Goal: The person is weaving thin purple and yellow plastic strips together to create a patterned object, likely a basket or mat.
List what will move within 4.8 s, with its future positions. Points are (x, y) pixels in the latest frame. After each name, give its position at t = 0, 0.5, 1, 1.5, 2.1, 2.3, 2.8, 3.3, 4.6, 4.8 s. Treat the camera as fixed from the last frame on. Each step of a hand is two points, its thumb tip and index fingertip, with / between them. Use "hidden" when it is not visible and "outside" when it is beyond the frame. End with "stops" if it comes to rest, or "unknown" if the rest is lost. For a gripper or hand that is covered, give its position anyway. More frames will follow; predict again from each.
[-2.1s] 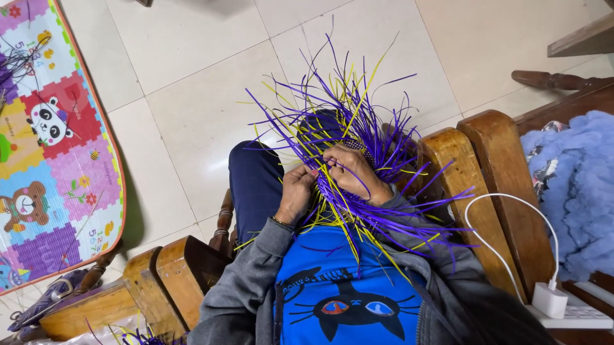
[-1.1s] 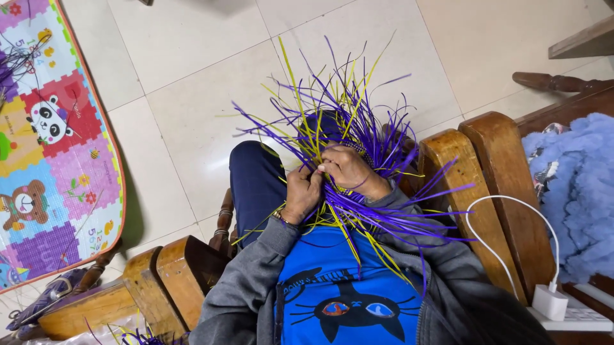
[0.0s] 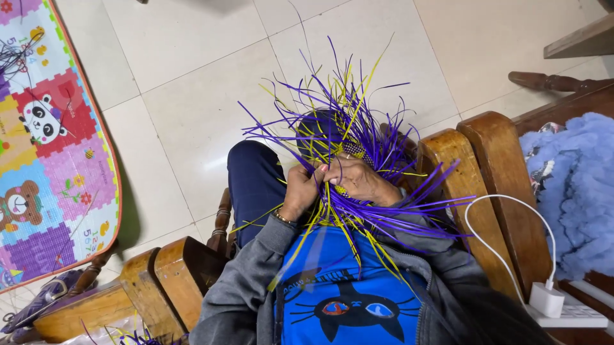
left hand: (325, 164)/(328, 171) (322, 164)/(325, 171) (322, 167)/(324, 172) (291, 155)/(293, 160) (312, 180)/(316, 186) (314, 178)/(317, 185) (311, 176)/(316, 180) (313, 175)/(314, 180) (311, 171)/(313, 176) (312, 172)/(312, 174)
right hand: (325, 178)/(325, 181) (328, 171)/(328, 165) (325, 180)/(325, 173) (326, 213)/(326, 191) (327, 172)/(321, 168) (320, 177)/(312, 174) (320, 175)/(307, 176) (312, 169)/(303, 169) (316, 168)/(308, 163) (319, 175)/(313, 177)

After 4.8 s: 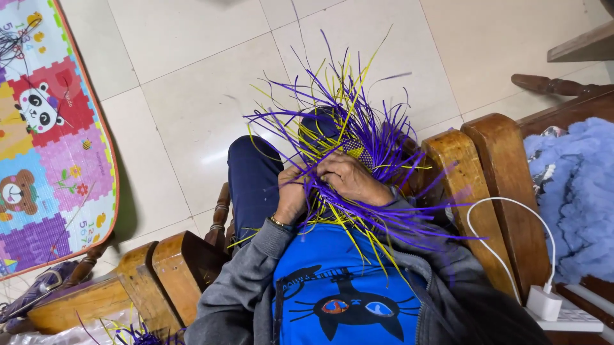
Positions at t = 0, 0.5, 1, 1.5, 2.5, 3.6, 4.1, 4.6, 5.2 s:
purple and yellow woven piece: (343, 165) (343, 162) (337, 166) (331, 169) (335, 167) (326, 175) (324, 174) (327, 173) (329, 181)
left hand: (315, 170)/(316, 172) (312, 166)/(318, 173) (307, 146)/(308, 154) (308, 167)/(305, 178) (255, 127)/(256, 132) (105, 288)/(106, 285) (141, 336)/(141, 331) (129, 339)/(129, 335) (300, 197)/(297, 201)
right hand: (323, 173)/(317, 175) (323, 165)/(323, 163) (323, 222)/(327, 191) (320, 219)/(321, 197) (318, 216)/(320, 195) (315, 217)/(317, 195) (314, 217)/(315, 195) (315, 216)/(315, 195) (301, 231)/(299, 204)

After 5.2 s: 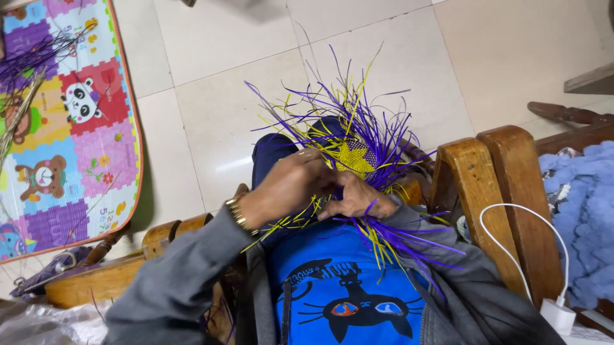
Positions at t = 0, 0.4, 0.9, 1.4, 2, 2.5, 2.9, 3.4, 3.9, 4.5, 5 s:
purple and yellow woven piece: (351, 165) (359, 159) (354, 158) (365, 153) (357, 157) (351, 165) (344, 171) (347, 161) stops
long purple plastic strip: hidden (361, 151) (341, 159) (322, 166) (269, 171) (343, 49) (278, 52) (272, 27) (277, 46) (327, 156) (259, 154)
left hand: (323, 179)/(320, 181) (340, 170)/(337, 185) (320, 165)/(325, 164) (320, 184)/(324, 187) (154, 203)/(175, 194) (347, 185)/(339, 197) (272, 148)/(307, 147) (329, 144)/(329, 141) (316, 156)/(314, 159) (292, 208)/(290, 208) (86, 236)/(101, 236)
right hand: (318, 215)/(319, 190) (385, 120)/(377, 125) (343, 150)/(337, 151) (333, 158)/(325, 154) (352, 135)/(347, 137) (366, 140)/(361, 141) (337, 146)/(333, 148) (331, 150)/(326, 151) (333, 149)/(324, 146) (374, 108)/(366, 108) (417, 98)/(408, 91)

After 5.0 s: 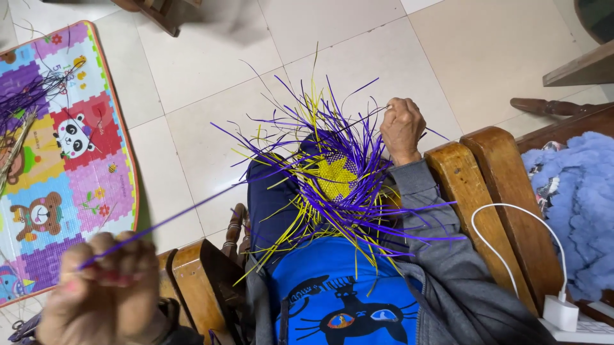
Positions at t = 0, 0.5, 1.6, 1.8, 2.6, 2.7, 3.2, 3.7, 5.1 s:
long purple plastic strip: (248, 179) outside (292, 141) (299, 144) (326, 157) (326, 157) hidden hidden hidden
left hand: (78, 284)/(93, 282) (285, 159)/(279, 161) (237, 169)/(233, 157) (303, 162)/(299, 150) (295, 181)/(298, 175) (292, 180)/(296, 175) (305, 185)/(305, 188) (314, 173)/(315, 172) (321, 180)/(320, 184)
right hand: (399, 108)/(390, 102) (346, 125)/(344, 121) (367, 115)/(365, 112) (334, 139)/(328, 143) (351, 130)/(355, 134) (351, 130)/(355, 136) (342, 155)/(335, 157) (324, 199)/(318, 186) (320, 170)/(316, 170)

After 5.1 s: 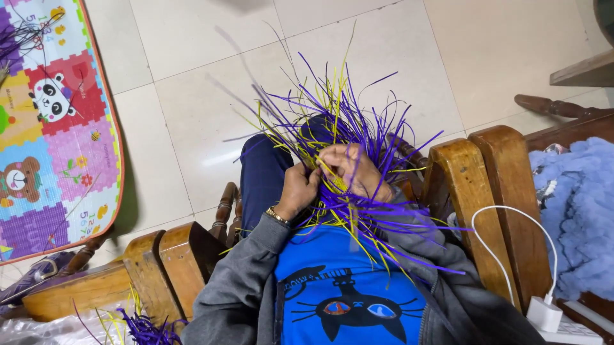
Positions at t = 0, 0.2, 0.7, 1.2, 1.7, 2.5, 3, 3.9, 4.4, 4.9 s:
left hand: (320, 169)/(318, 173) (319, 165)/(320, 170) (314, 167)/(315, 176) (316, 166)/(317, 167) (320, 166)/(319, 167) (326, 158)/(328, 161) (325, 145)/(327, 149) (325, 162)/(325, 159) (323, 151)/(328, 149) (329, 152)/(331, 151)
right hand: (322, 159)/(317, 159) (329, 164)/(330, 160) (322, 185)/(327, 187) (310, 183)/(312, 178) (314, 181)/(305, 176) (419, 117)/(449, 108) (333, 166)/(335, 166) (332, 167)/(335, 161) (331, 174)/(334, 150) (330, 175)/(335, 150)

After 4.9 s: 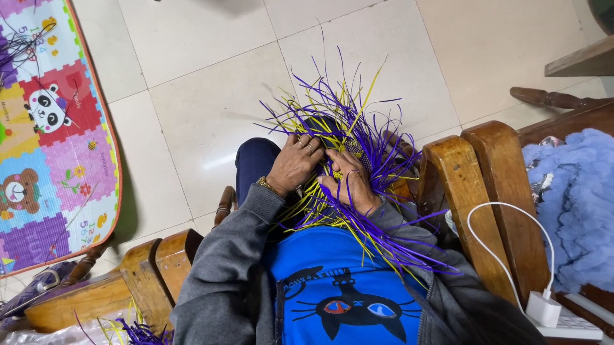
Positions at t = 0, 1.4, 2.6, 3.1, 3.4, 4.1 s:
left hand: (320, 154)/(322, 153) (319, 157)/(311, 166) (321, 165)/(319, 164) (322, 164)/(327, 165) stops
right hand: (323, 178)/(326, 152) (320, 176)/(324, 158) (326, 166)/(320, 154) (331, 178)/(326, 176) (331, 174)/(330, 167) (328, 167)/(332, 173)

